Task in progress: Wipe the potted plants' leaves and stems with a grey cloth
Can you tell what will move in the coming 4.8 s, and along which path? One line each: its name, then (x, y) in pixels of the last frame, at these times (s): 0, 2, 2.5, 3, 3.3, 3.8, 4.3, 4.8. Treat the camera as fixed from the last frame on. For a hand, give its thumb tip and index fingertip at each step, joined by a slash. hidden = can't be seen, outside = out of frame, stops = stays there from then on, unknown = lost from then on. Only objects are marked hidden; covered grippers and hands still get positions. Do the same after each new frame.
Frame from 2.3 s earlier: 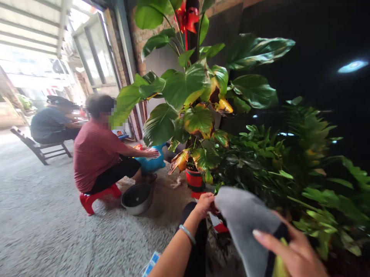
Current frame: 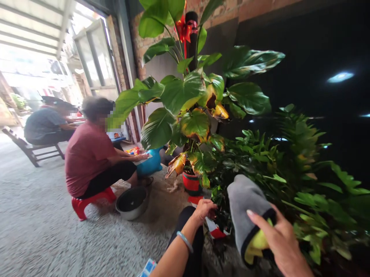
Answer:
grey cloth with yellow underside: (250, 218) (249, 220) (265, 229) (265, 244) (231, 244) (260, 234) (239, 200) (230, 203)
left hand: (220, 205)/(214, 209) (218, 206)/(214, 210) (219, 206)/(213, 209) (220, 206)/(214, 210) (222, 206)/(215, 211) (223, 209)/(219, 212) (242, 214)/(232, 208) (226, 205)/(217, 202)
right hand: (249, 209)/(252, 203) (249, 217)/(250, 206) (269, 223)/(272, 215) (272, 243)/(272, 231) (243, 245)/(243, 229) (259, 232)/(267, 223) (236, 238)/(231, 217) (259, 201)/(267, 203)

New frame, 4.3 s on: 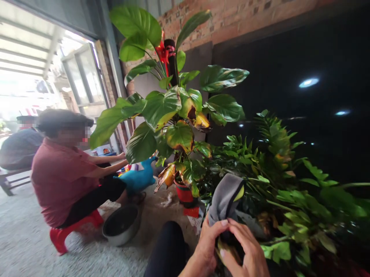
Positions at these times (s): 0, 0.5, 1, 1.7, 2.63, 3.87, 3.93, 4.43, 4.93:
grey cloth with yellow underside: (225, 206) (218, 210) (226, 193) (231, 226) (221, 206) (225, 186) (226, 169) (229, 177) (228, 192)
left hand: (227, 221)/(220, 216) (213, 214)/(207, 211) (225, 199)/(221, 195) (225, 234)/(223, 229) (223, 212)/(219, 209) (222, 194)/(222, 182) (221, 183)/(220, 170) (223, 187)/(222, 175) unknown
right hand: (226, 248)/(220, 226) (248, 205)/(257, 207) (249, 211)/(254, 214) (252, 229)/(256, 224) (254, 225)/(248, 225) (247, 233)/(248, 229) stops

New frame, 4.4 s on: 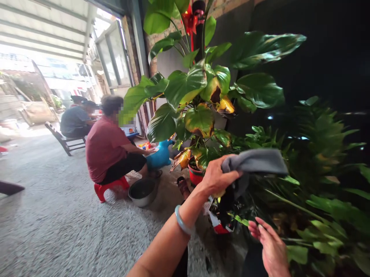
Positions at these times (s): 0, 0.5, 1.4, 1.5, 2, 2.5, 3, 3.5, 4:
grey cloth with yellow underside: (249, 168) (244, 183) (237, 208) (236, 181) (219, 166) (216, 169) (216, 181) (215, 193) (220, 204)
right hand: (256, 223)/(256, 220) (258, 224)/(257, 221) (256, 223)/(259, 222) (255, 222)/(257, 221) (255, 222)/(256, 221) (254, 222)/(253, 221) (254, 223)/(254, 222) (258, 217)/(259, 215) (257, 216)/(260, 212)

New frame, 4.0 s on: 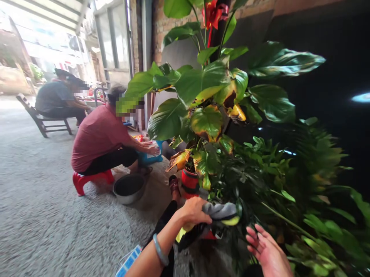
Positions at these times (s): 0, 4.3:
grey cloth with yellow underside: (217, 213) (222, 180)
left hand: (209, 217)/(209, 211) (215, 189)/(216, 182)

